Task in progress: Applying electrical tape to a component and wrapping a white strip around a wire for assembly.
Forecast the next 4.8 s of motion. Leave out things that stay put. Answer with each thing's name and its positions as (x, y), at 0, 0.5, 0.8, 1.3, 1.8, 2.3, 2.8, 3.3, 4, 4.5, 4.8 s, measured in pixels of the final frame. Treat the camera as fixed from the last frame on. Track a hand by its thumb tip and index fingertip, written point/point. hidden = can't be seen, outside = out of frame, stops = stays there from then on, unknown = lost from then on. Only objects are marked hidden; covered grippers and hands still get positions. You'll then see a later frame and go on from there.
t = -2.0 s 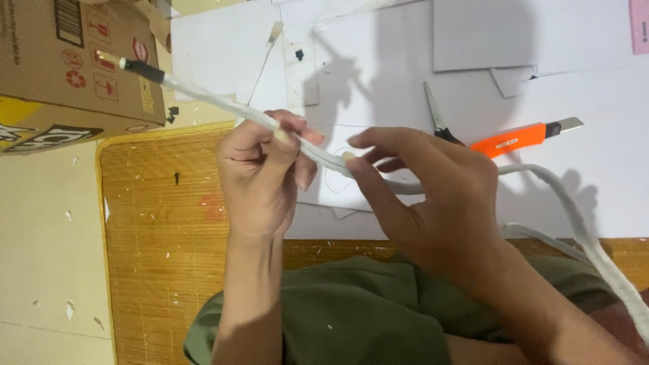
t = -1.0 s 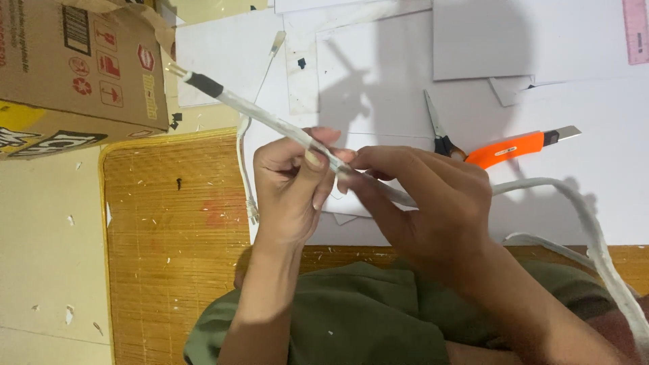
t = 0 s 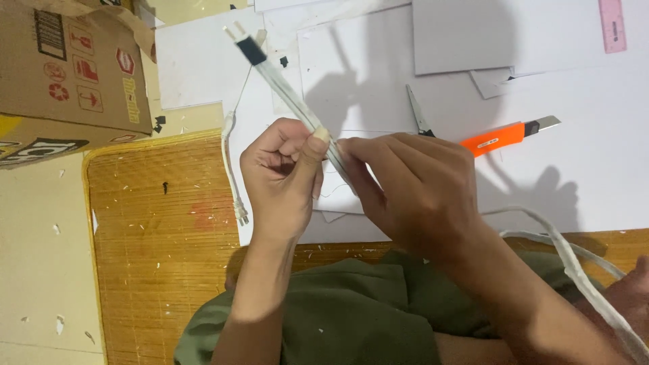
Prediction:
white LED strip with black-taped end: (340, 164) (336, 156) (331, 148) (340, 158) (319, 180) (339, 199) (325, 170) (355, 169) (321, 177) (327, 165) (325, 163)
left hand: (323, 139)/(318, 147) (319, 135)/(321, 129) (322, 138)/(328, 138) (325, 138)/(329, 135) (255, 99)/(261, 119) (220, 103)/(247, 78) (233, 112)/(236, 88) (322, 128)/(287, 119) (255, 134)/(230, 91) (253, 141)/(249, 122) (249, 137)/(248, 122)
right hand: (347, 148)/(354, 153) (331, 157)/(341, 136) (346, 156)/(349, 151) (350, 142)/(354, 148) (338, 174)/(357, 127) (323, 220)/(370, 219) (344, 185)/(373, 228) (352, 175)/(391, 217) (330, 176)/(346, 183) (338, 168)/(350, 166) (348, 163)/(353, 174)

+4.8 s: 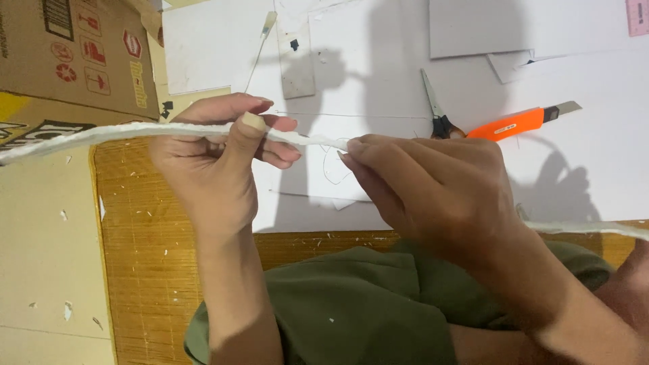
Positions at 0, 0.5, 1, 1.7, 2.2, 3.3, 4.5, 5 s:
white LED strip with black-taped end: (338, 145) (338, 150) (340, 150) (339, 154) (335, 152) (349, 137) (349, 128) (352, 129)
left hand: (258, 116)/(257, 100) (293, 130)/(290, 102) (311, 135)/(307, 108) (318, 133)/(316, 111) (305, 125)/(307, 105) (337, 123)/(329, 106) (330, 137)/(332, 123) (329, 126)/(337, 123)
right hand: (361, 145)/(366, 156) (356, 155)/(362, 152) (355, 161)/(358, 154) (355, 161)/(359, 163) (355, 165)/(360, 159) (367, 137)/(373, 132) (368, 144)/(356, 126) (365, 139)/(366, 150)

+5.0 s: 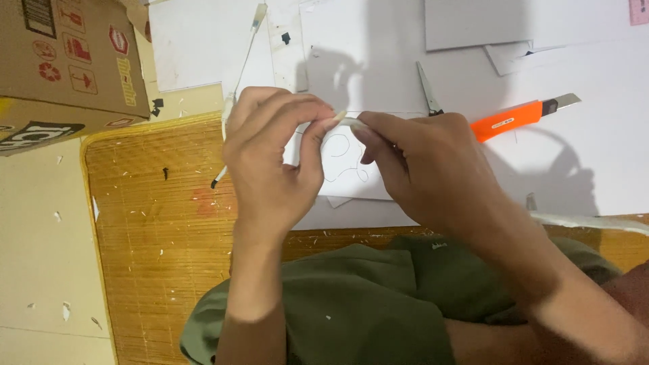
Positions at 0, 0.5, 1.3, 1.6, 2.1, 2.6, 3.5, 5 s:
white LED strip with black-taped end: (350, 122) (355, 123) (367, 132) (349, 140) (363, 159) (374, 164) (380, 161) (381, 161)
left hand: (326, 120)/(334, 117) (330, 115)/(340, 112) (319, 107)/(308, 108) (330, 147)/(301, 114) (346, 155)/(344, 141) (356, 160)/(355, 139) (366, 154)/(369, 144) (375, 154)/(367, 150)
right hand: (364, 132)/(365, 144) (364, 143)/(354, 159) (376, 160)/(379, 121) (378, 160)/(361, 164) (375, 179)/(362, 185) (376, 182)/(346, 166) (404, 167)/(373, 179) (395, 171)/(388, 193)

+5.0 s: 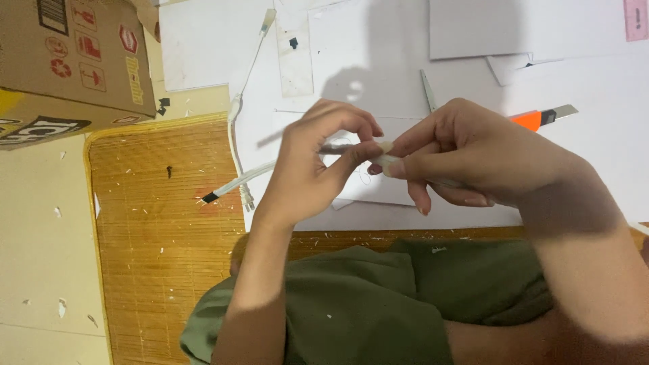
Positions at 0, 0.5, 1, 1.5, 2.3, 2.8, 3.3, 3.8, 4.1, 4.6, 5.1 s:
white LED strip with black-taped end: (385, 160) (384, 165) (382, 156) (380, 125) (365, 128) (367, 114) (381, 152) (392, 136) (376, 132) (377, 98) (351, 134)
left hand: (380, 153)/(372, 149) (374, 147)/(373, 157) (373, 134)/(371, 149) (338, 139)/(330, 111) (316, 130)/(298, 102) (281, 94)/(253, 91) (280, 109)/(231, 101) (300, 129)/(276, 137) (325, 151)/(309, 137) (316, 85)/(215, 59) (306, 106)/(342, 115)
right hand: (399, 170)/(391, 192) (389, 184)/(374, 186) (392, 177)/(367, 171) (401, 157)/(374, 135) (368, 140)/(372, 124) (382, 139)/(390, 134) (424, 171)/(416, 164) (432, 155)/(428, 146) (384, 150)/(384, 127) (386, 115)/(387, 124) (356, 153)/(358, 154)

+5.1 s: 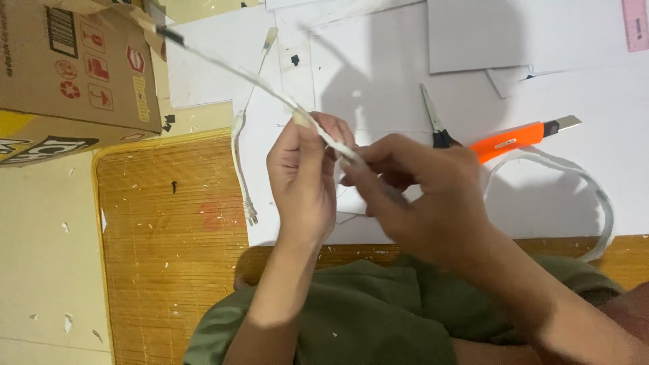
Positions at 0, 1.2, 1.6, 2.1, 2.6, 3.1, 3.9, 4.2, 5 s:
white LED strip with black-taped end: (350, 155) (331, 186) (328, 204) (328, 205) (329, 194) (332, 191) (335, 202) (339, 210) (339, 217)
left hand: (306, 129)/(341, 137) (299, 127)/(330, 147) (269, 117)/(298, 101) (258, 116)/(291, 99) (264, 120)/(295, 115) (272, 117)/(301, 107) (260, 113)/(288, 111) (270, 113)/(296, 111) (281, 109)/(309, 111)
right hand: (355, 173)/(357, 174) (347, 189)/(335, 160) (330, 214)/(320, 162) (335, 213)/(322, 176) (342, 197)/(335, 184) (339, 198)/(346, 186) (342, 212)/(342, 201) (339, 200)/(342, 196) (338, 199)/(336, 200)

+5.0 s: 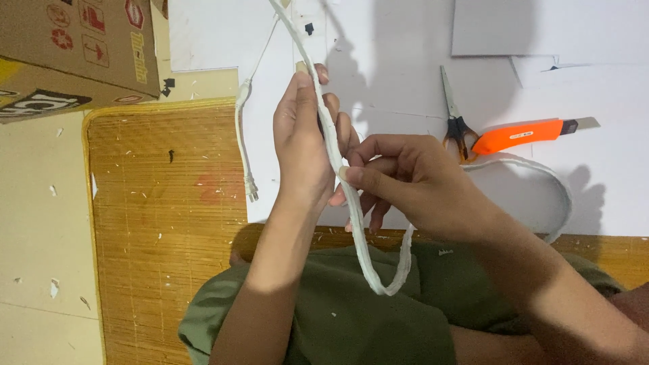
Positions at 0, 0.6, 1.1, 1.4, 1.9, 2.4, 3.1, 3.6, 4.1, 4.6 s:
white LED strip with black-taped end: (353, 200) (346, 203) (342, 205) (344, 203) (351, 202) (346, 207) (330, 209) (336, 225) (349, 210) (345, 205)
left hand: (299, 77)/(328, 81) (267, 72)/(295, 69) (247, 72)/(274, 68) (257, 74)/(285, 70) (261, 75)/(291, 77) (254, 72)/(280, 72) (260, 71)/(288, 59) (294, 75)/(321, 72) (287, 84)/(333, 105) (247, 96)/(297, 109)
right hand: (353, 180)/(350, 182) (346, 208)/(355, 187) (346, 205)/(349, 186) (353, 195)/(351, 190) (356, 190)/(357, 188) (347, 196)/(350, 192) (355, 185)/(338, 165) (336, 218)/(325, 225) (348, 199)/(337, 195) (341, 199)/(341, 195)

